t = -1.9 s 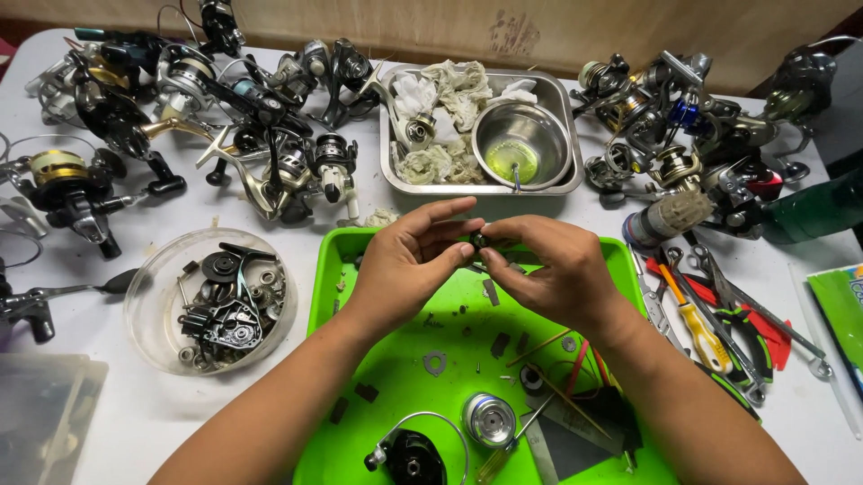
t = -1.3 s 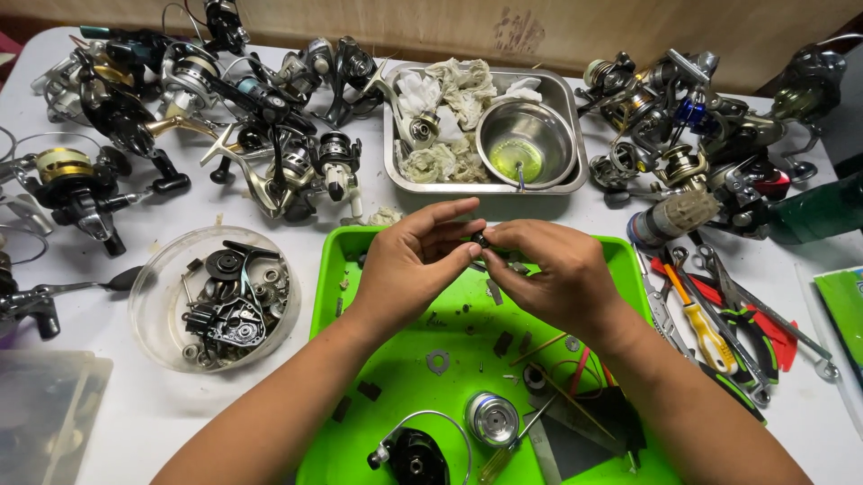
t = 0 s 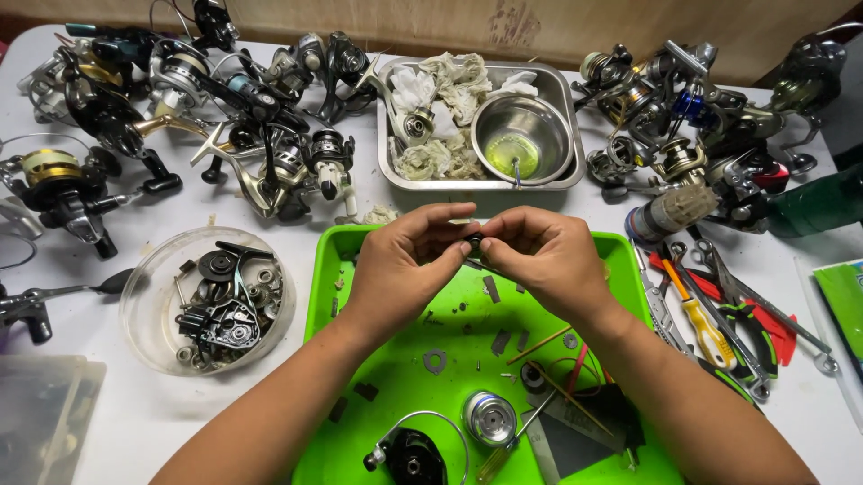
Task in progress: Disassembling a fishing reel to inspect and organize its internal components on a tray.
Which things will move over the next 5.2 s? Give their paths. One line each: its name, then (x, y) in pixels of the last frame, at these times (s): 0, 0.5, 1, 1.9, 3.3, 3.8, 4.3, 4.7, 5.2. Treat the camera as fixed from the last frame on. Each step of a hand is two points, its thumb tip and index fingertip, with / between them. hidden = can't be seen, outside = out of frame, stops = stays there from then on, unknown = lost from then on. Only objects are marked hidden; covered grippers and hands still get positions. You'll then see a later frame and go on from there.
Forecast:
small black bearing assembly: (473, 241) (472, 239) (481, 239) (478, 248) (480, 241) (519, 203) (536, 188) (535, 189) (539, 195)
silver reel body with shaft: (410, 123) (410, 123) (410, 123) (410, 126) (421, 112) (444, 142) (468, 214) (468, 232) (476, 244)
left hand: (469, 247)/(472, 203) (457, 241)/(452, 184) (453, 220)/(449, 168) (371, 74)/(375, 77) (408, 51)/(391, 72) (382, 111)/(388, 107) (405, 230)/(422, 224) (411, 245)/(432, 243) (420, 257)/(440, 253)
right hand: (482, 245)/(481, 230) (472, 246)/(466, 224) (479, 249)/(480, 227) (480, 257)/(481, 240) (480, 251)/(482, 232) (511, 214)/(516, 193) (529, 196)/(536, 176) (530, 197)/(536, 176) (545, 207)/(541, 180)

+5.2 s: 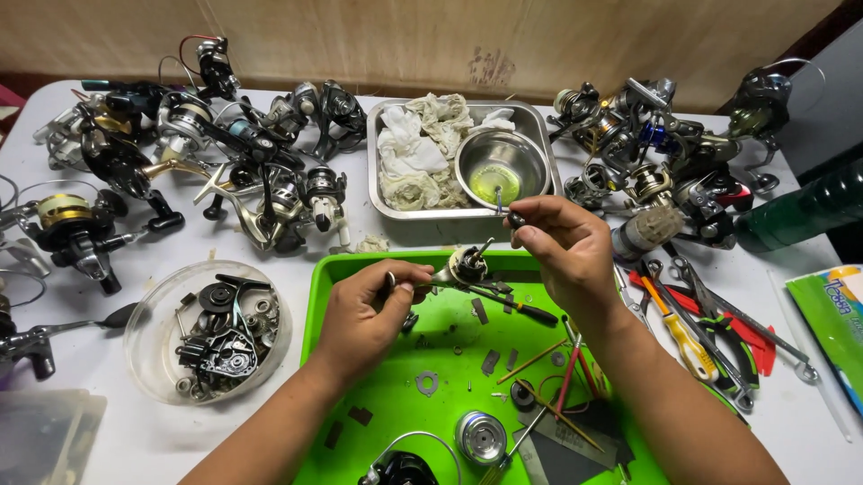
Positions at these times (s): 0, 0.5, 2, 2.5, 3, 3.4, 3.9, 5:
small black bearing assembly: (515, 221) (499, 242) (472, 259) (470, 258) (471, 258) (468, 255) (464, 235) (462, 256)
left hand: (407, 282)/(425, 277) (409, 282)/(428, 277) (404, 284)/(424, 278) (404, 283)/(423, 279) (403, 282)/(422, 278) (401, 280)/(420, 276) (398, 273)/(419, 265) (449, 258)/(455, 216)
right hand: (520, 231)/(516, 207) (502, 255)/(503, 225) (472, 268)/(471, 243) (472, 266)/(471, 244) (473, 269)/(474, 244) (487, 259)/(478, 226) (455, 281)/(448, 221) (455, 285)/(445, 228)

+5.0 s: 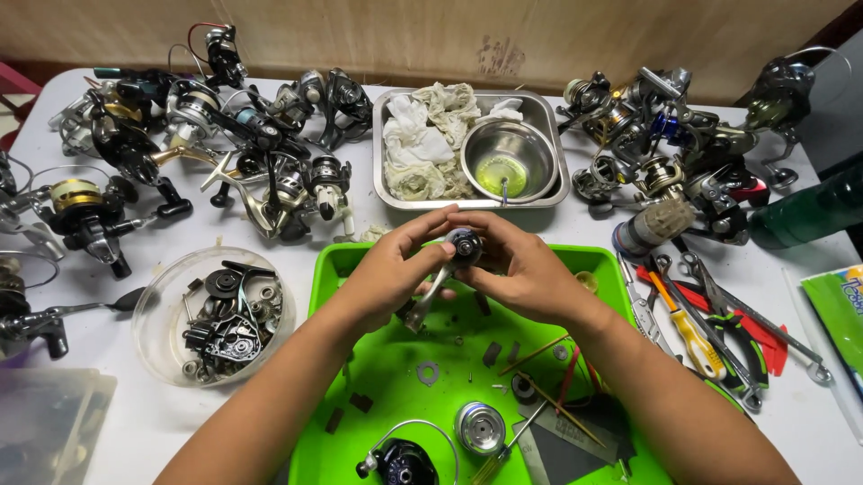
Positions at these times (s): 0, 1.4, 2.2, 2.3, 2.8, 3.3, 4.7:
small black bearing assembly: (465, 247) (461, 256) (463, 261) stops
left hand: (452, 248)/(459, 206) (456, 261)/(460, 226) (459, 269)/(463, 226) (456, 268)/(466, 225) (455, 278)/(470, 229) (453, 286)/(470, 233) (450, 280)/(471, 236)
right hand: (457, 275)/(449, 218) (470, 262)/(447, 215) (472, 266)/(454, 206) (474, 268)/(457, 204) (474, 276)/(462, 203) (474, 284)/(466, 204) (466, 283)/(474, 198)

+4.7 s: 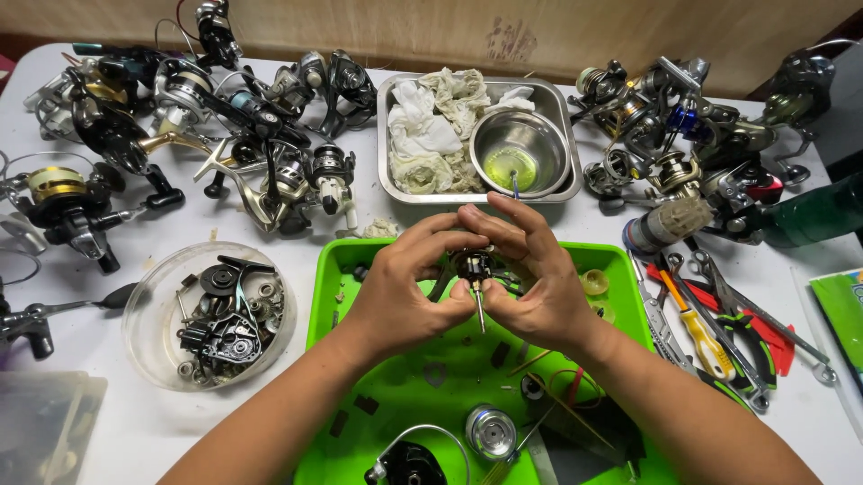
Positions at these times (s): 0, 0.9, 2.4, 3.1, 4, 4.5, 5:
small black bearing assembly: (475, 269) (507, 219) (382, 208) (384, 216) (382, 212) (348, 197) (349, 200)
silver reel body with shaft: (469, 263) (478, 221) (382, 220) (385, 225) (383, 223) (358, 211) (358, 211)
left hand: (462, 283)/(486, 238) (403, 222)/(430, 190) (428, 233)/(412, 199) (426, 231)/(410, 200) (423, 227)/(407, 195) (403, 214)/(386, 190) (401, 213)/(382, 197)
right hand: (478, 285)/(489, 197) (494, 241)/(496, 203) (474, 78)/(474, 68) (474, 87)/(482, 99) (450, 93)/(455, 88) (437, 173)/(446, 159) (441, 163)/(448, 160)

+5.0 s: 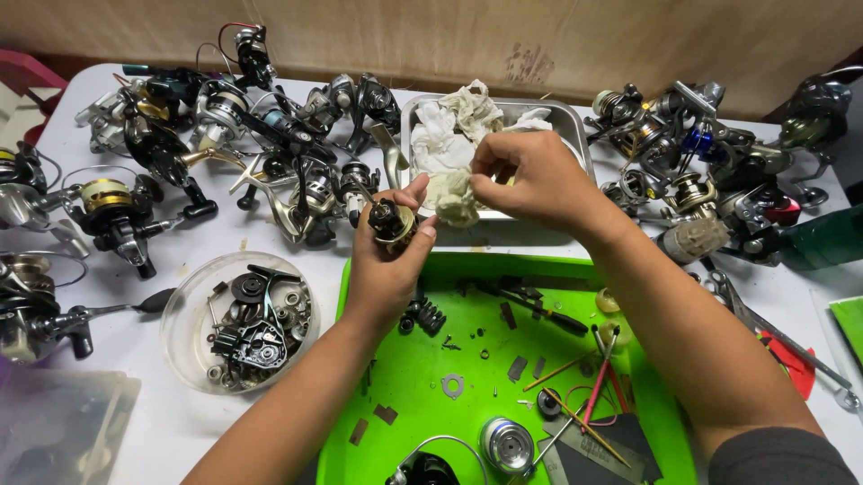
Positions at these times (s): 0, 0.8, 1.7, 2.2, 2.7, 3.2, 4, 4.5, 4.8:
small black bearing assembly: (383, 214) (382, 220) (411, 234) (402, 225) (452, 238) (473, 254) (478, 258) (481, 256) (476, 250)
silver reel body with shaft: (391, 225) (391, 232) (414, 245) (406, 236) (449, 251) (466, 263) stops
crumpled yellow-stained tissue: (452, 197) (444, 199) (462, 181) (469, 192) stops
left hand: (432, 228)/(414, 212) (430, 240)/(414, 218) (448, 253)/(435, 229) (442, 243)/(429, 219) (481, 271)/(470, 205) (496, 289)/(483, 218) (482, 278)/(485, 225) (488, 280)/(491, 225) (488, 277)/(483, 220)
right hand: (470, 180)/(477, 178) (461, 201)/(456, 198) (469, 151)/(470, 150) (487, 163)/(491, 157) (517, 288)/(518, 226) (469, 299)/(471, 235) (476, 276)/(475, 240) (484, 273)/(480, 238) (486, 270)/(483, 231)

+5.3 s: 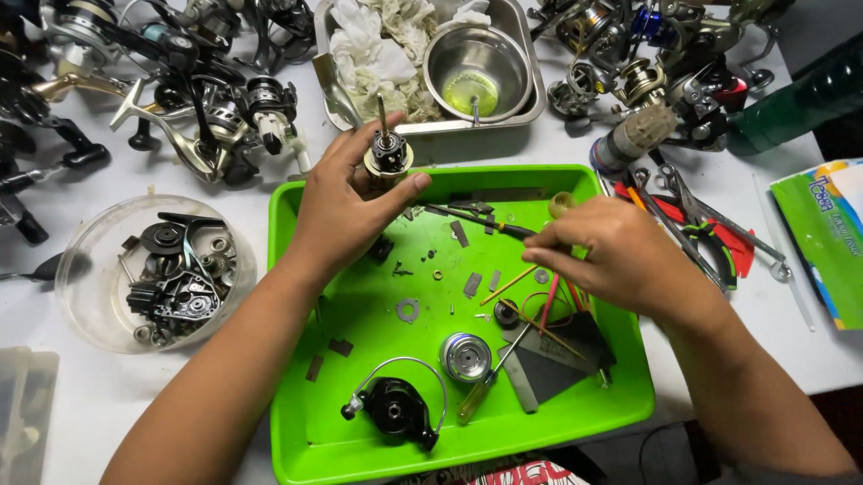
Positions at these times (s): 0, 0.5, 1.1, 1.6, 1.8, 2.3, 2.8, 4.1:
small black bearing assembly: (387, 145) (380, 144) (366, 138) (352, 132) (355, 130) (341, 129) (336, 121) (331, 108)
silver reel body with shaft: (384, 162) (378, 159) (366, 152) (352, 145) (354, 145) (342, 143) (340, 134) (334, 124)
left hand: (423, 178)/(403, 112) (418, 170)/(397, 109) (407, 166)/(363, 90) (395, 158)/(344, 83) (395, 159)/(343, 81) (387, 155)/(335, 79) (387, 148)/(327, 71) (375, 149)/(306, 57)
right hand: (525, 260)/(536, 255) (619, 298)/(612, 244) (620, 321)/(633, 277) (610, 324)/(621, 280) (610, 322)/(620, 280) (609, 321)/(618, 280) (614, 318)/(625, 278) (603, 320)/(609, 282)

